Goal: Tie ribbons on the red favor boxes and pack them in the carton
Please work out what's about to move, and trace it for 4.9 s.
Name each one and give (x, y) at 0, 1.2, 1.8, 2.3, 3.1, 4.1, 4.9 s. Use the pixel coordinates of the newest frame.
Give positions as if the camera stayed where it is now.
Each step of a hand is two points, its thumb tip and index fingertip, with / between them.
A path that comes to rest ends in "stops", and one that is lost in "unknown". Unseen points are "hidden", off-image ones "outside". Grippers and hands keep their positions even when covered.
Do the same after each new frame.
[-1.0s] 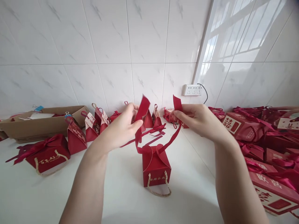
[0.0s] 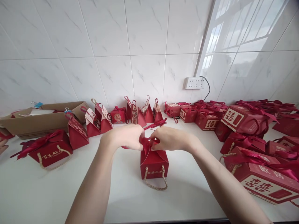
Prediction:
red satin ribbon: (149, 143) (151, 143) (154, 145) (160, 115) (159, 112) (164, 112) (152, 114)
left hand: (137, 143)/(137, 140) (138, 102)/(141, 109) (152, 98)/(151, 103) (152, 105)/(155, 108) (159, 101)/(156, 115) (163, 106)/(160, 117) (151, 97)/(149, 105)
right hand: (154, 147)/(162, 146) (172, 103)/(176, 111) (158, 106)/(156, 117) (156, 117)/(163, 114) (166, 107)/(163, 107) (172, 97)/(169, 109) (163, 117)/(157, 120)

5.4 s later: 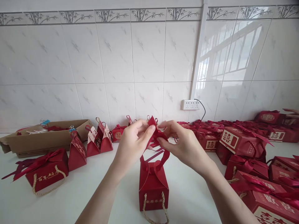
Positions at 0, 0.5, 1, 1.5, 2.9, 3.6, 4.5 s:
red satin ribbon: (155, 136) (156, 136) (154, 133) (152, 134) (153, 168) (153, 172) (153, 173)
left hand: (157, 127)/(155, 131) (156, 128)/(154, 135) (152, 125)/(149, 132) (142, 129)/(139, 135) (112, 188)/(109, 182) (139, 178)/(134, 183) (138, 187)/(127, 190)
right hand: (161, 139)/(159, 130) (166, 139)/(168, 140) (161, 130)/(159, 134) (168, 125)/(167, 123) (192, 171)/(196, 164) (166, 173)/(173, 179) (169, 177)/(175, 180)

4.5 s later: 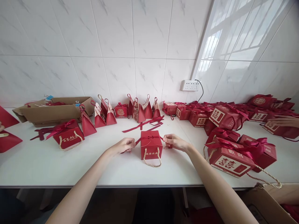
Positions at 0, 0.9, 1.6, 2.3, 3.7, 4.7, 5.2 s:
red satin ribbon: (150, 138) (152, 137) (152, 139) (152, 138) (152, 134) (154, 131) (155, 130)
left hand: (139, 145)/(131, 147) (144, 140)/(143, 146) (141, 141)/(137, 145) (144, 142)/(141, 146) (156, 125)/(155, 126) (158, 132)/(157, 135) (157, 131)/(158, 129)
right hand: (163, 138)/(167, 142) (160, 132)/(165, 140) (162, 141)/(166, 145) (153, 129)/(154, 137) (152, 133)/(152, 136) (158, 128)/(157, 130) (159, 128)/(158, 129)

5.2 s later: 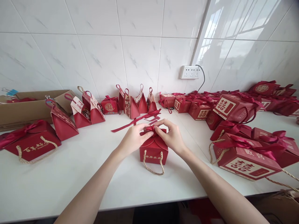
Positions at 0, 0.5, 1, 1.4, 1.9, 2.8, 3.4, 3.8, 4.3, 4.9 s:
red satin ribbon: (150, 130) (154, 132) (153, 133) (154, 136) (155, 136) (155, 138) (154, 138) (151, 134) (148, 140) (152, 142)
left hand: (153, 131)/(153, 128) (152, 127)/(150, 129) (151, 128)/(149, 130) (149, 136)/(146, 138) (146, 138)/(143, 138) (144, 132)/(141, 136) (141, 140)/(143, 135) (148, 127)/(148, 126) (150, 125)/(147, 124) (150, 124)/(145, 122)
right hand: (155, 127)/(153, 128) (156, 126)/(154, 126) (156, 133)/(157, 135) (164, 138)/(164, 138) (171, 138)/(169, 139) (165, 131)/(177, 141) (163, 131)/(171, 138) (155, 133)/(154, 130) (151, 145)/(144, 147) (164, 126)/(156, 123)

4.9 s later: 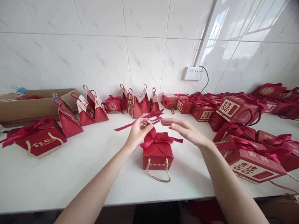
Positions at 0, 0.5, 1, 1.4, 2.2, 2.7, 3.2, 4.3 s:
red favor box with gold rope handles: (157, 153) (155, 156) (156, 156) (158, 159) (158, 159) (159, 159) (160, 158) (162, 151)
left hand: (153, 124)/(148, 122) (153, 129)/(155, 124) (154, 135)/(154, 124) (159, 134)/(156, 123) (158, 135)/(162, 137) (160, 141)/(163, 135) (156, 155)/(161, 135) (152, 140)/(144, 150)
right hand: (167, 126)/(159, 122) (171, 139)/(176, 149) (170, 131)/(173, 135) (157, 129)/(156, 125) (158, 131)/(157, 127) (166, 147)/(177, 154) (169, 151)/(179, 150) (168, 143)/(178, 145)

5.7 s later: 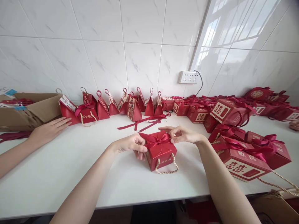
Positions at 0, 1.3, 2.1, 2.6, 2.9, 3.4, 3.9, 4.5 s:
red favor box with gold rope handles: (160, 152) (153, 160) (157, 164) (157, 164) (156, 164) (157, 147) (157, 149) (153, 141)
red satin ribbon: (158, 141) (151, 148) (154, 152) (155, 152) (154, 152) (155, 136) stops
left hand: (149, 152)/(140, 152) (150, 132)/(144, 136) (154, 139)/(155, 143) (154, 140)/(152, 147) (154, 141)/(150, 148) (148, 147)/(144, 150) (140, 122)/(141, 128) (154, 137)/(147, 127)
right hand: (170, 142)/(177, 143) (161, 135)/(162, 134) (149, 136)/(149, 136) (174, 142)/(156, 131) (176, 172)/(149, 137) (163, 125)/(163, 123) (163, 145)/(154, 127) (163, 125)/(161, 123)

